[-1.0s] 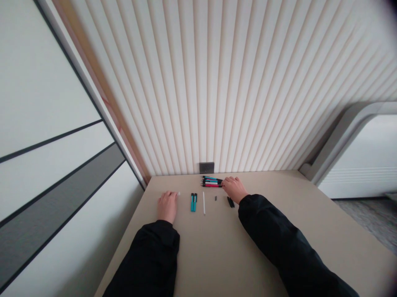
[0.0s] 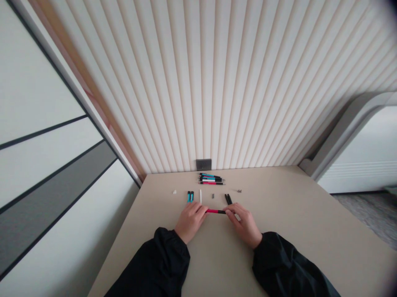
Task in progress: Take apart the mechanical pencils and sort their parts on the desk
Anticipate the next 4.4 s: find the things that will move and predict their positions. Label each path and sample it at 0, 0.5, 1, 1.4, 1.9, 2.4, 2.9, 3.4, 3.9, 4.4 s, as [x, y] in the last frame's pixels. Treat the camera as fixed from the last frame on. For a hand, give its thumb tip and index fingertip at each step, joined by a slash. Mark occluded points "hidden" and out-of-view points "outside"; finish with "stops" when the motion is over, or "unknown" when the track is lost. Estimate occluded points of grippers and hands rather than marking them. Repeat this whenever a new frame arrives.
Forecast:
black pencil grip: [221, 212] [221, 210] [220, 211] [217, 215] [216, 215] [216, 216] [218, 215] [226, 203] [226, 215] [220, 221]
right hand: [228, 211]/[224, 212] [227, 211]/[224, 209] [226, 212]/[224, 211] [223, 216]/[220, 215] [223, 216]/[221, 215] [222, 217]/[220, 218] [222, 217]/[221, 218] [231, 205]/[230, 202] [229, 211]/[224, 209] [222, 216]/[219, 211]

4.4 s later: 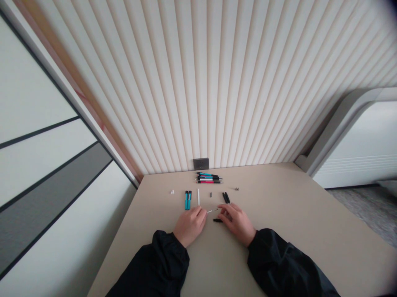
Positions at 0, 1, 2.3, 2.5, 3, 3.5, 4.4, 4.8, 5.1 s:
thin white inner tube: [210, 211] [205, 206] [206, 207] [206, 207] [206, 207] [205, 206] [202, 198] stops
small metal spring: [217, 209] hidden hidden hidden [212, 194] stops
left hand: [206, 215]/[205, 217] [199, 212]/[199, 215] [200, 213]/[200, 215] [200, 213]/[201, 215] [200, 213]/[201, 215] [200, 209]/[201, 207] [198, 210]/[198, 209] [200, 212]/[200, 208] [202, 213]/[202, 209]
right hand: [220, 215]/[217, 210] [214, 195]/[216, 199] [211, 197]/[210, 194] [211, 196]/[210, 195] [212, 196]/[211, 192] [210, 203]/[211, 205] [206, 207]/[209, 209] [208, 210]/[207, 212] [206, 211]/[202, 207]

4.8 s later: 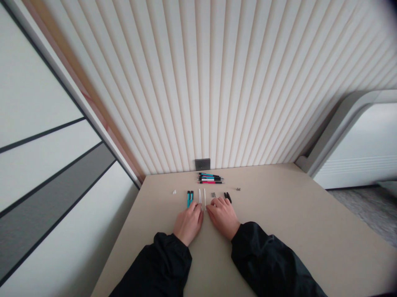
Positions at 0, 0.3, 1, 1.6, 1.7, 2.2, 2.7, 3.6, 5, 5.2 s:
black pencil grip: [220, 219] [220, 219] [220, 219] [220, 219] [220, 219] [216, 218] [216, 217] [228, 213] [250, 203] [251, 202]
silver cone tip: hidden hidden hidden hidden hidden hidden hidden [237, 212] [260, 202] [262, 201]
left hand: [202, 211]/[203, 208] [204, 212]/[204, 209] [203, 210]/[203, 205] [202, 212]/[204, 204] [203, 212]/[205, 206] [212, 221]/[209, 222] [212, 219]/[209, 220] [223, 216]/[222, 215] [248, 206]/[245, 204] [248, 206]/[245, 204]
right hand: [210, 210]/[209, 211] [209, 211]/[204, 206] [205, 211]/[201, 208] [227, 213]/[224, 211] [227, 220]/[225, 216] [221, 219]/[220, 220] [223, 213]/[225, 223] [238, 209]/[237, 217] [258, 205]/[256, 203] [260, 203]/[256, 202]

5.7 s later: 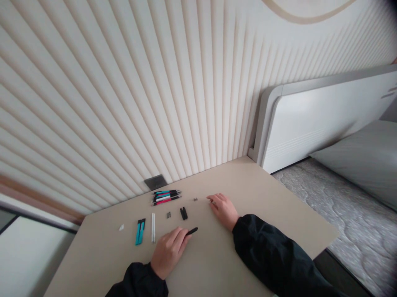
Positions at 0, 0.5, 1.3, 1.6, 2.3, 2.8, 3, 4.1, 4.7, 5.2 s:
red mechanical pencil (barrel): hidden hidden hidden hidden hidden hidden [160, 245] [170, 240] [170, 240] [172, 243]
black pencil grip: [192, 231] [174, 244] [173, 245] [170, 243] [186, 215] [186, 215] [182, 217] stops
silver cone tip: [210, 200] [201, 198] [198, 201] stops
left hand: [188, 236]/[188, 232] [170, 251]/[170, 249] [170, 250]/[170, 248] [167, 246]/[168, 246] [157, 247]/[163, 236] [160, 247]/[165, 237] [158, 249]/[164, 240] [169, 245]/[174, 242] [147, 238]/[150, 235] [113, 232]/[115, 232]
right hand: [211, 203]/[206, 200] [202, 201]/[198, 194] [200, 202]/[198, 197] [178, 239]/[175, 234] [189, 215]/[191, 213] [192, 219]/[188, 215] [185, 224]/[182, 220] [176, 233]/[177, 228] [176, 236]/[174, 233] [177, 235]/[175, 233]

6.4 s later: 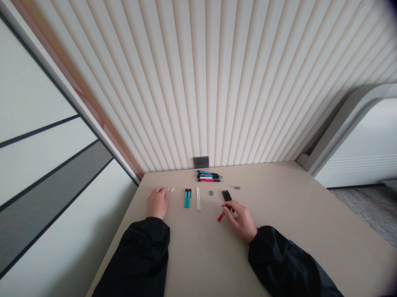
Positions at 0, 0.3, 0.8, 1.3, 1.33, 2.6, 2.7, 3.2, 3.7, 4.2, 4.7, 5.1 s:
red mechanical pencil (barrel): [221, 216] [222, 216] [220, 214] [207, 209] [206, 209] [183, 196] [183, 196] [182, 201] stops
red mechanical pencil with black grip: [209, 180] [209, 180] [209, 180] [209, 180] [209, 180] [210, 180] [211, 183] [206, 216] [204, 214] stops
left hand: [166, 193]/[168, 190] [169, 192]/[170, 192] [176, 192]/[178, 190] [207, 216]/[208, 210] [206, 215]/[208, 209] [182, 199]/[182, 201] [182, 200]/[183, 201] [202, 219]/[207, 212] [202, 215]/[204, 212] [203, 213]/[205, 210] stops
right hand: [226, 208]/[222, 208] [226, 209]/[222, 208] [223, 209]/[220, 203] [209, 207]/[208, 201] [208, 206]/[206, 201] [216, 182]/[216, 183] [216, 186]/[216, 186] [209, 216]/[208, 215] [215, 209]/[214, 218] [213, 211]/[212, 211] [216, 211]/[214, 216] [214, 214]/[210, 211]

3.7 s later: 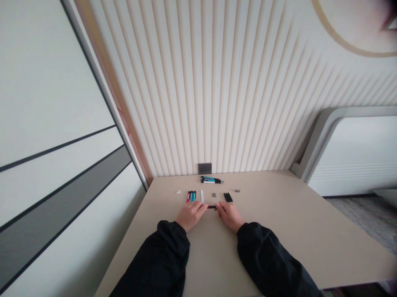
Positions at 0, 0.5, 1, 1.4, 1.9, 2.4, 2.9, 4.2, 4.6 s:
silver cone tip: hidden hidden hidden hidden [219, 204] [220, 212] [221, 220] [242, 189] [241, 189]
right hand: [217, 203]/[216, 213] [215, 205]/[215, 207] [219, 204]/[217, 211] [217, 206]/[213, 205] [218, 205]/[215, 202] [219, 204]/[216, 208] [218, 204]/[214, 205] [244, 191]/[243, 185] [243, 191]/[241, 185]

